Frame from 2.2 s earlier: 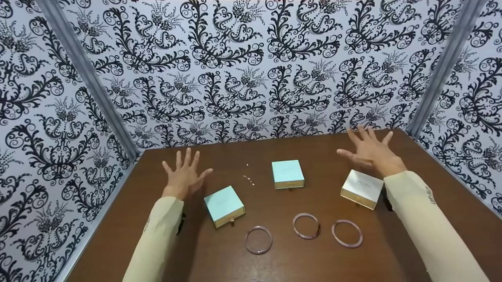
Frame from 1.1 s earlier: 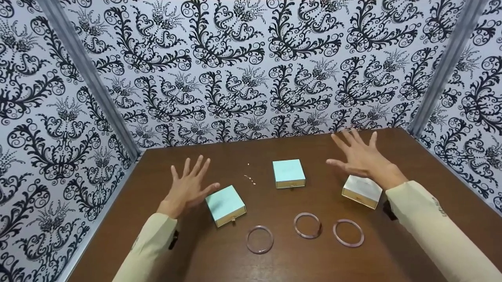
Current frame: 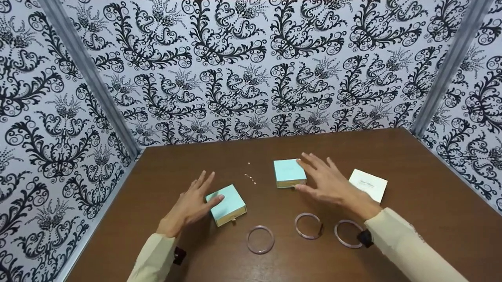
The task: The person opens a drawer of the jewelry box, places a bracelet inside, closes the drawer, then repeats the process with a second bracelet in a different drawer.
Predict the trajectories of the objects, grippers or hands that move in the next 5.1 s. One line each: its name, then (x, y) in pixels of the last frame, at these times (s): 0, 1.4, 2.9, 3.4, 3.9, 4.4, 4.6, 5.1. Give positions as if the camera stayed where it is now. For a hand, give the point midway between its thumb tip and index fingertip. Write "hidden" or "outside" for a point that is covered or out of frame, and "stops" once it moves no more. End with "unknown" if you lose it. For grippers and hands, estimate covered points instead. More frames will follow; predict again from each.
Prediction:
left hand: (220, 186) (222, 199) stops
right hand: (298, 174) (253, 205) (231, 225) (232, 225) (233, 225) (233, 226) (235, 228) (237, 231)

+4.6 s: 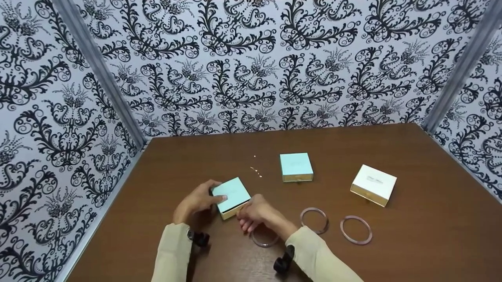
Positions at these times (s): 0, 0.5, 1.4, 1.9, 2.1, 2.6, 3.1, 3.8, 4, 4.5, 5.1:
right hand: (240, 221) (242, 224) (243, 227) (244, 228) (245, 229) (247, 233) (249, 233) (267, 221) (269, 224) stops

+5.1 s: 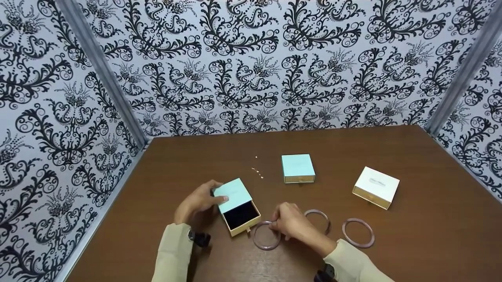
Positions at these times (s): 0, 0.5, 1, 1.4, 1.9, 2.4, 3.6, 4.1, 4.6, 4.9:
translucent purple bangle bracelet: (267, 235) (267, 237) (267, 237) (265, 236) (263, 232) (257, 227) (247, 220) (245, 217) stops
right hand: (273, 228) (275, 229) (276, 230) (273, 229) (271, 226) (266, 221) (257, 214) (254, 213) stops

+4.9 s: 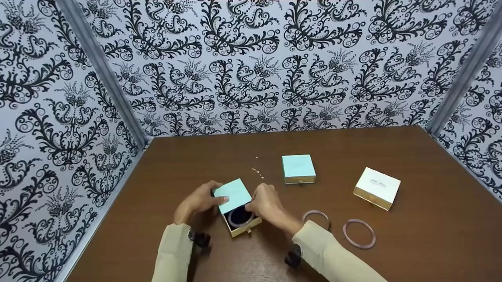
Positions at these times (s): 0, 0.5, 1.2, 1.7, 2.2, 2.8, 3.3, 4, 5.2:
right hand: (252, 211) (253, 208) (253, 210) (251, 213) (251, 217) (249, 236) (247, 236) (248, 236) (246, 233)

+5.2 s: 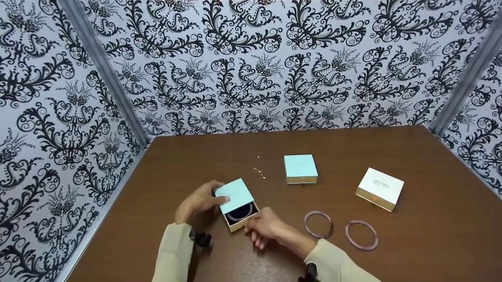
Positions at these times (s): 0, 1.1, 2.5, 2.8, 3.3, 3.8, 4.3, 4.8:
right hand: (247, 233) (245, 227) (243, 223) stops

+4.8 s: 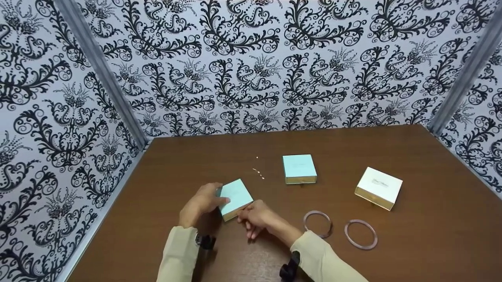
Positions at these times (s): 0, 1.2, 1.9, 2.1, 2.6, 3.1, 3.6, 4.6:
left hand: (227, 195) (268, 170) (286, 167) (287, 164) (288, 163) stops
right hand: (240, 222) (288, 188) (304, 185) (304, 185) (302, 186) stops

